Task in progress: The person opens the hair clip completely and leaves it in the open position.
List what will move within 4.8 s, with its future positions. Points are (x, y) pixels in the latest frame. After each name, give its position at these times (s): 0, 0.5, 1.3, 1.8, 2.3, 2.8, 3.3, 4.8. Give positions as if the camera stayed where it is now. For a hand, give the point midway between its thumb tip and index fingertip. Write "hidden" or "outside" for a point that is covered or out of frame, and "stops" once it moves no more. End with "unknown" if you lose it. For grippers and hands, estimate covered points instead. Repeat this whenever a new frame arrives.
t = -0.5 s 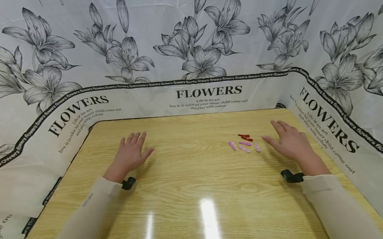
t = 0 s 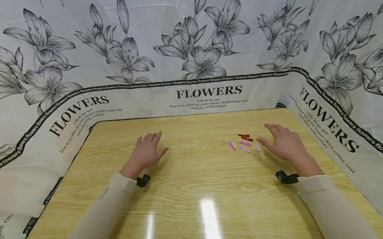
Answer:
left hand: (171, 140) (182, 140) (195, 139) (201, 138) (209, 137) (217, 137) (223, 139) (234, 141)
right hand: (266, 131) (261, 133) (258, 140) (253, 143) (249, 143) (246, 145) (243, 148) (240, 150)

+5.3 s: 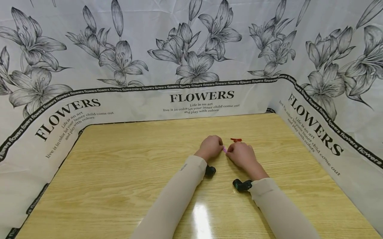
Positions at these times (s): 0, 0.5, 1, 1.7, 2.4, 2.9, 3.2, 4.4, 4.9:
pink snap hair clip: (225, 151) (224, 150) (222, 148) (220, 147) (217, 146) (214, 149) stops
left hand: (228, 146) (225, 147) (224, 146) (222, 145) (219, 145) (217, 147) (216, 148) stops
right hand: (232, 153) (232, 152) (232, 150) (230, 147) (227, 147) (225, 149) stops

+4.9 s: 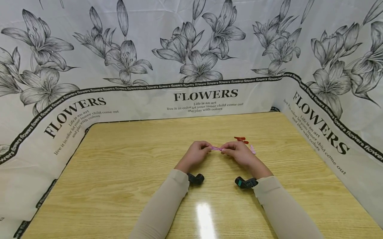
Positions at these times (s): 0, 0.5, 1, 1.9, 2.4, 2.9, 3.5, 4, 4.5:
pink snap hair clip: (217, 149) (216, 149) (216, 149) (216, 151) (217, 150) (216, 151) (214, 152) (213, 153) (209, 154)
right hand: (227, 149) (227, 149) (228, 150) (227, 150) (228, 150) (227, 150) (225, 152) (223, 153) (219, 155)

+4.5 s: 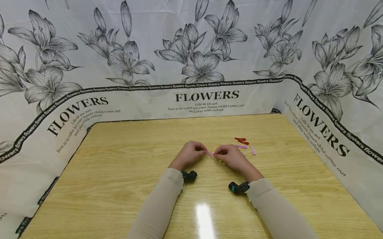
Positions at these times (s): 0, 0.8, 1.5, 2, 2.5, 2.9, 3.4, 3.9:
left hand: (213, 151) (209, 153) (208, 153) (208, 153) (209, 150) (215, 149) (222, 149) (226, 149)
right hand: (219, 155) (215, 157) (214, 158) (214, 158) (215, 157) (220, 154) (227, 151) (233, 150)

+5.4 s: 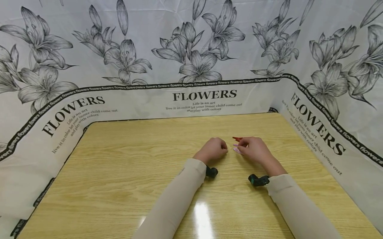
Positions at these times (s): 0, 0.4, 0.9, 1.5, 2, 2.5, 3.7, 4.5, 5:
left hand: (232, 150) (234, 149) (237, 149) (239, 148) (240, 149) (240, 152) (238, 148) (234, 147) (232, 146)
right hand: (243, 147) (246, 149) (248, 152) (249, 154) (248, 154) (249, 154) (246, 151) (243, 149) (240, 149)

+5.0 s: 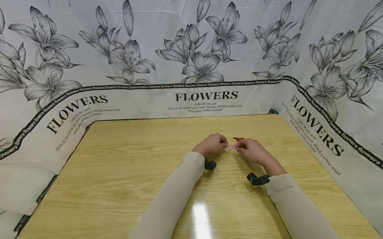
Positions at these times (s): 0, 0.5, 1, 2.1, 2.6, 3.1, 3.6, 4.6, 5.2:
light pink snap hair clip: (232, 148) (229, 148) (224, 148) (218, 148) (215, 146) (212, 147) stops
left hand: (233, 146) (230, 146) (226, 146) (220, 147) (217, 146) (215, 146) stops
right hand: (241, 149) (239, 149) (234, 149) (229, 149) (225, 147) (223, 147) (221, 147) stops

